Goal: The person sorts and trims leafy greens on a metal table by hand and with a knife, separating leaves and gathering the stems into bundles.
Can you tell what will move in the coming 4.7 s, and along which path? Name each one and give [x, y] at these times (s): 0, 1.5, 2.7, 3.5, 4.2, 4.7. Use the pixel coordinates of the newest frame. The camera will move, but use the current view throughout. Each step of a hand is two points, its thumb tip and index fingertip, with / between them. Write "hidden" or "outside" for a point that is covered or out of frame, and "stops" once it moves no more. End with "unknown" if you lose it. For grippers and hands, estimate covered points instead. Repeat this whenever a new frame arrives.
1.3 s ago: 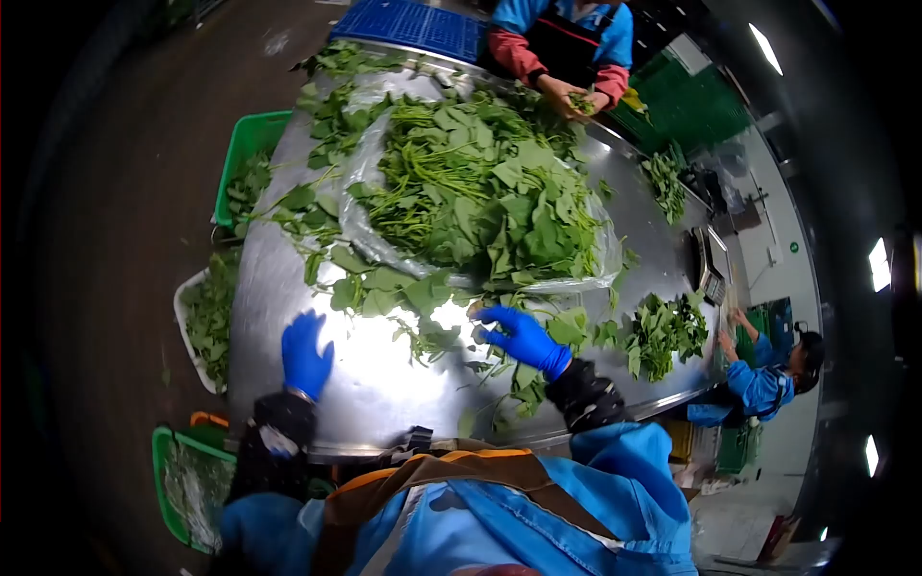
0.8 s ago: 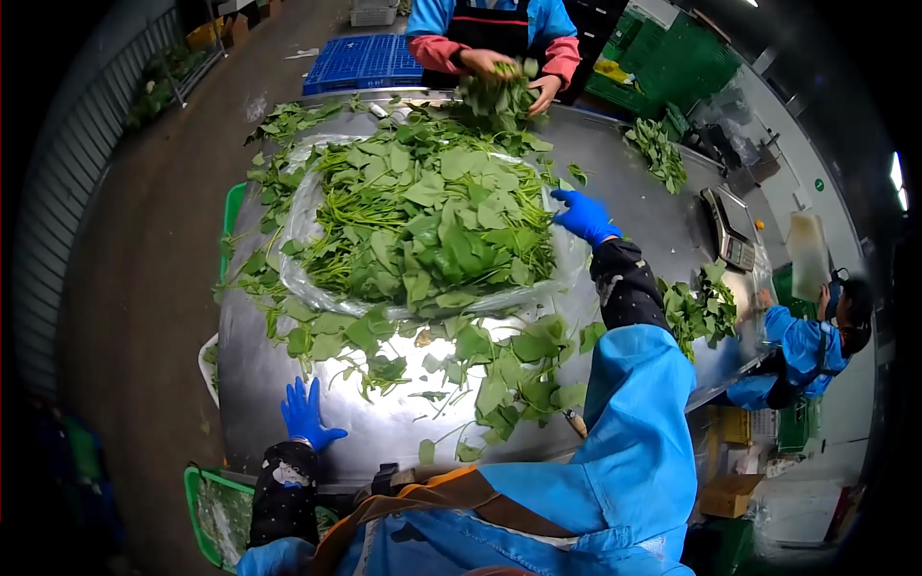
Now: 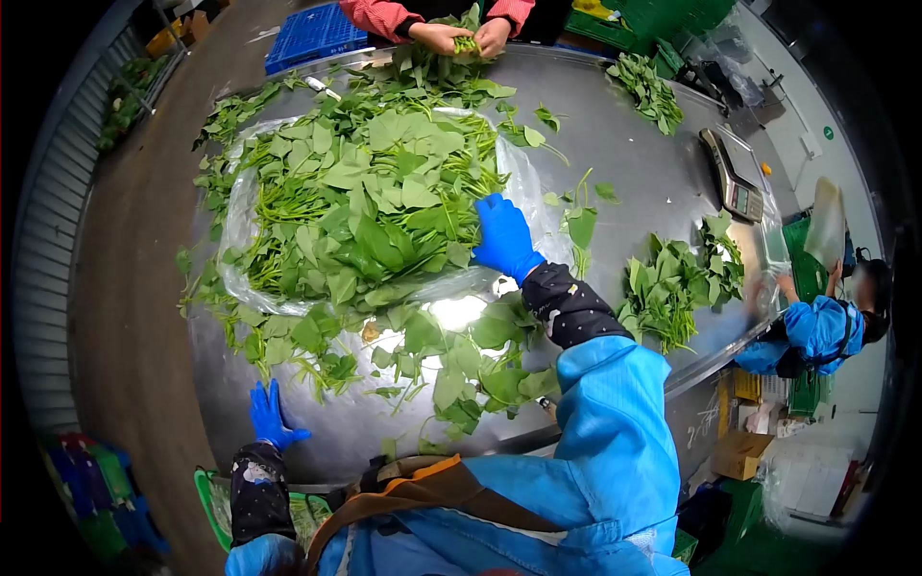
large bunch of leafy greens: [425, 230] [388, 267] [314, 353] [332, 363] [325, 358] [324, 373]
left hand: [309, 435]/[271, 382] [396, 319]/[409, 315] [355, 379]/[362, 361] [372, 382]/[385, 383] [361, 384]/[369, 367] [341, 394]/[358, 380]
right hand: [476, 249]/[480, 212] [435, 297]/[441, 296] [443, 322]/[445, 306] [473, 236]/[467, 208] [396, 388]/[387, 356] [394, 325]/[397, 305]

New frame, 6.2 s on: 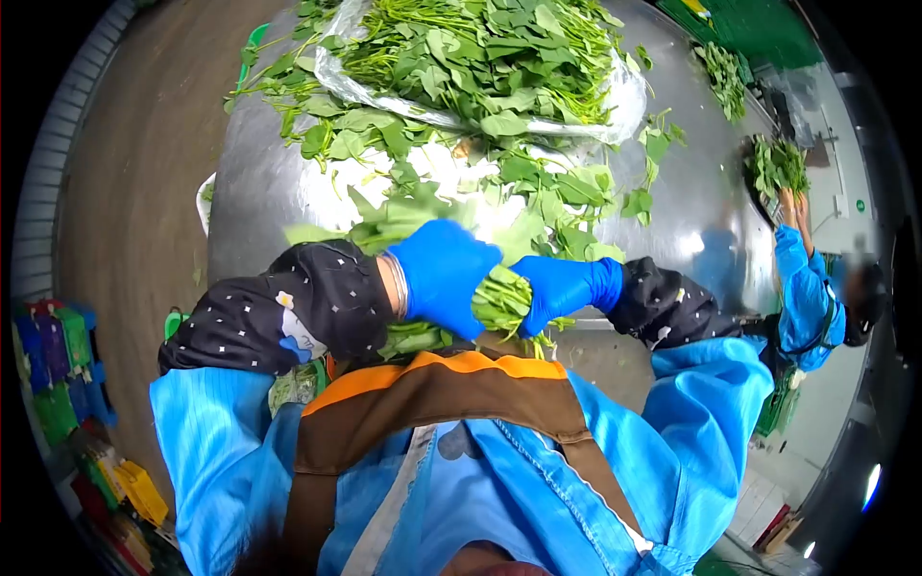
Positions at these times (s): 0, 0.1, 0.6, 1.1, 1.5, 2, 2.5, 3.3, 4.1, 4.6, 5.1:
wooden-handled knife: hidden hidden hidden [605, 277] [639, 253] [470, 190] [460, 193] [515, 218] [502, 216] [612, 233] [593, 249]
large bunch of leafy greens: [454, 274] [466, 292] [448, 299] [378, 175] [363, 183] [360, 184] [361, 186] [385, 231] [391, 270] [450, 148] [425, 182]
left hand: [472, 330]/[509, 252] [470, 349]/[503, 277] [463, 316]/[478, 269] [419, 196]/[419, 170] [415, 193]/[416, 178] [415, 195]/[419, 180] [416, 192]/[418, 181] [411, 181]/[407, 180] [378, 259]/[405, 230] [423, 215]/[479, 205] [424, 224]/[455, 210]
right hand: [522, 334]/[486, 303] [529, 350]/[492, 325] [518, 287]/[500, 262] [611, 287]/[620, 277] [639, 277]/[636, 273] [475, 219]/[490, 207] [474, 224]/[482, 207] [506, 224]/[506, 202] [500, 228]/[503, 213] [606, 256]/[614, 241] [485, 233]/[495, 230]

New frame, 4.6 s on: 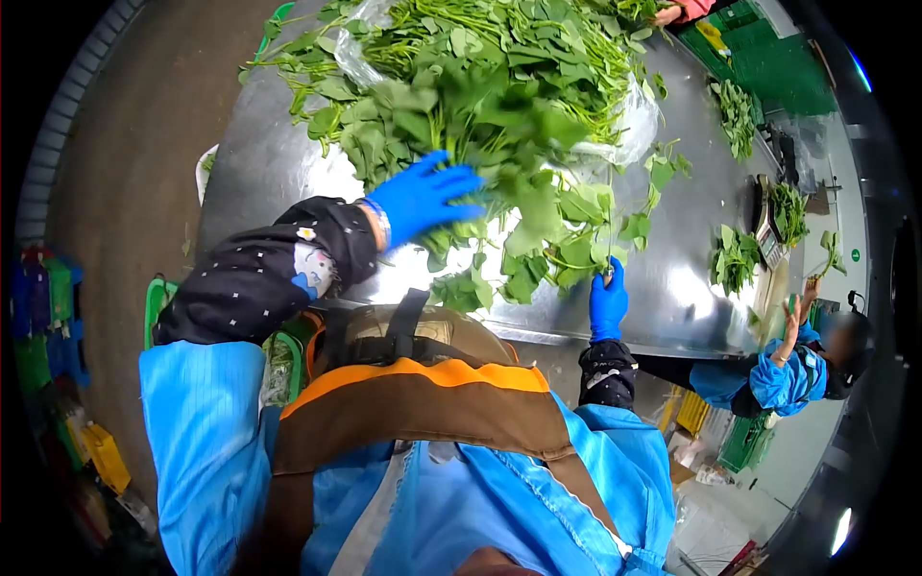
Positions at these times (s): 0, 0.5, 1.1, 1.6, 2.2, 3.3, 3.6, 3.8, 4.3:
wooden-handled knife: [608, 253] [595, 267] stops
large bunch of leafy greens: [461, 144] [441, 187] stops
sorted bundle of leafy stems: hidden hidden hidden [471, 165] [408, 190] [367, 166] [388, 165] [380, 162] [404, 174]
left hand: [423, 210]/[481, 206] [422, 219]/[456, 209] [430, 217]/[428, 212] [454, 217]/[457, 217] [426, 210]/[438, 211] [396, 181]/[437, 187] [415, 202]/[435, 201] [427, 212]/[443, 202] [433, 222]/[451, 227]
right hand: [599, 276]/[609, 262] [482, 237]/[492, 235] [534, 227]/[549, 216] [471, 243]/[467, 236] [492, 231]/[487, 207] [531, 210]/[525, 207] [503, 227]/[497, 221] [500, 238]/[498, 225] [460, 243]/[455, 246]

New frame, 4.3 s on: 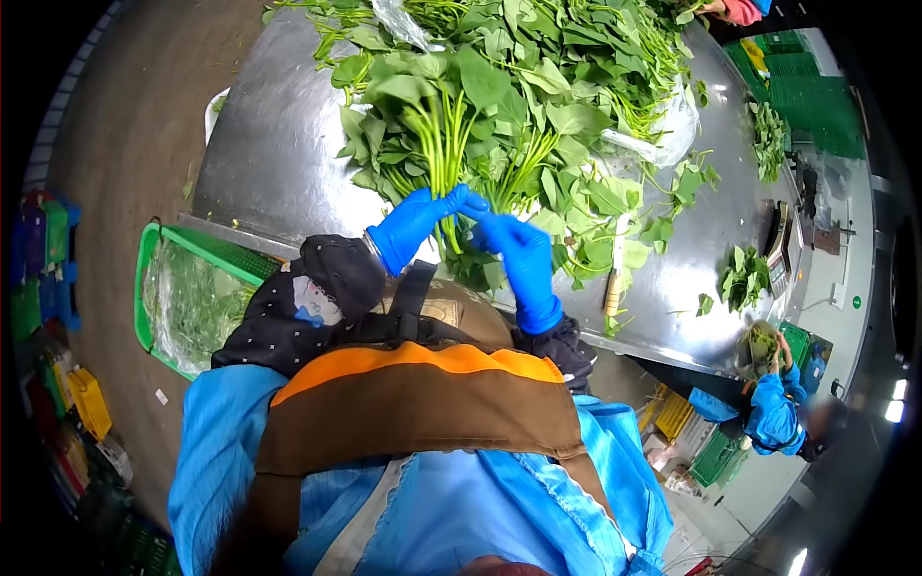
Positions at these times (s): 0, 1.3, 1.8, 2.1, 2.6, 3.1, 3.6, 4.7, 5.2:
sorted bundle of leafy stems: [439, 137] [474, 125] [471, 136] [443, 112] [406, 96] [488, 158] [469, 123] [386, 143] [422, 156]
left hand: [466, 194]/[482, 202] [499, 191]/[507, 189] [503, 211]/[497, 209] [471, 183]/[473, 179] [448, 172]/[464, 164] [485, 250]/[488, 243] [460, 208]/[467, 216] [448, 200]/[464, 195] [469, 227]/[478, 217]
right hand: [491, 221]/[484, 223] [591, 271]/[584, 258] [540, 198]/[529, 190] [586, 194]/[575, 188] [554, 201]/[546, 189] [482, 216]/[470, 215] [520, 213]/[505, 199] [493, 233]/[491, 229] [456, 242]/[457, 234]

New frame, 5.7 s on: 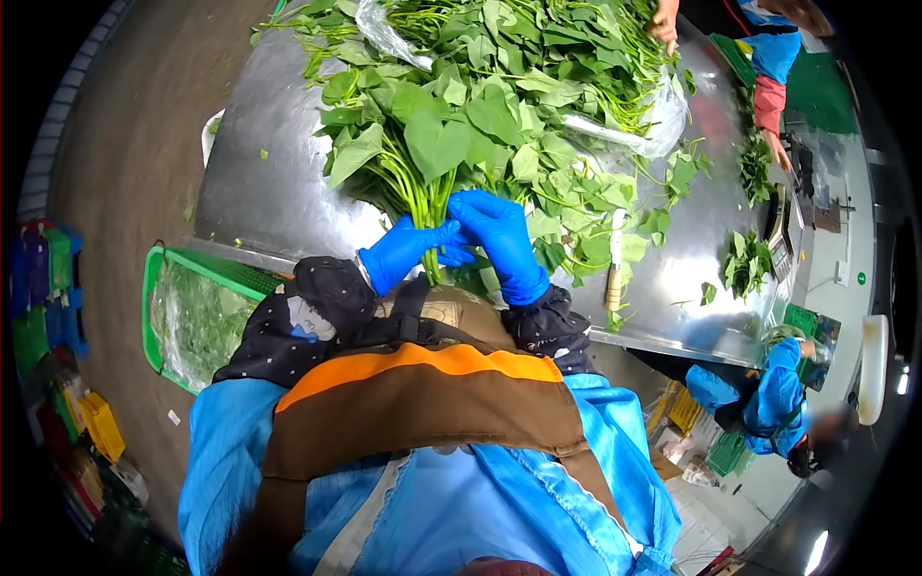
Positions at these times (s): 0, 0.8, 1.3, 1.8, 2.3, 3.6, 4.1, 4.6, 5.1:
sorted bundle of leafy stems: [418, 166] [412, 168] [429, 165] [486, 155] [499, 147] [388, 163] [305, 169] [331, 157] [350, 132]
left hand: [457, 227]/[468, 221] [445, 216]/[464, 220] [475, 249]/[490, 261] [440, 205]/[439, 180] [450, 260]/[450, 249] [422, 186]/[456, 189] [343, 159]/[363, 168] [385, 167]/[413, 163] [416, 150]/[454, 131]
right hand: [461, 208]/[456, 207] [459, 235]/[458, 223] [474, 201]/[434, 202] [500, 157]/[460, 151] [518, 157]/[471, 142] [418, 219]/[395, 229] [512, 212]/[514, 208] [525, 195]/[509, 195] [529, 177]/[500, 196]

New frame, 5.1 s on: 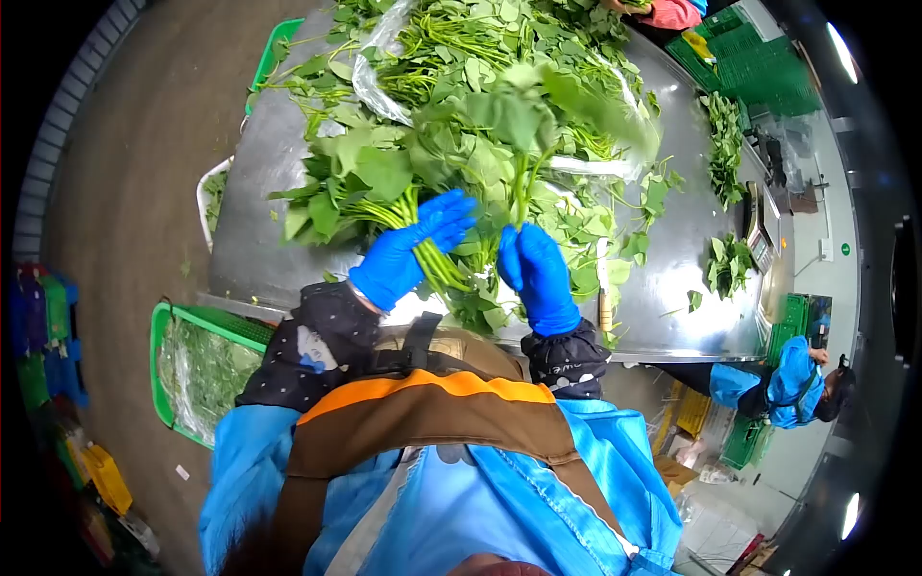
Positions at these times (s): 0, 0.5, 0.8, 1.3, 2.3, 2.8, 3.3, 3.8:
sorted bundle of leafy stems: [372, 199] [405, 191] [401, 204] [541, 232] [700, 250] [710, 262] hidden hidden
left hand: [432, 213]/[458, 193] [444, 223]/[471, 206] [457, 238]/[477, 226] [579, 244]/[579, 228] [658, 322]/[655, 324] [641, 309]/[637, 311] [496, 270]/[479, 255] [387, 261]/[350, 234]
right hand: [526, 228]/[503, 246] [464, 274]/[470, 271] [459, 266]/[462, 251] [606, 314]/[614, 284] [704, 296]/[703, 289] [706, 295]/[714, 289] [615, 272]/[606, 260] [503, 239]/[505, 236]

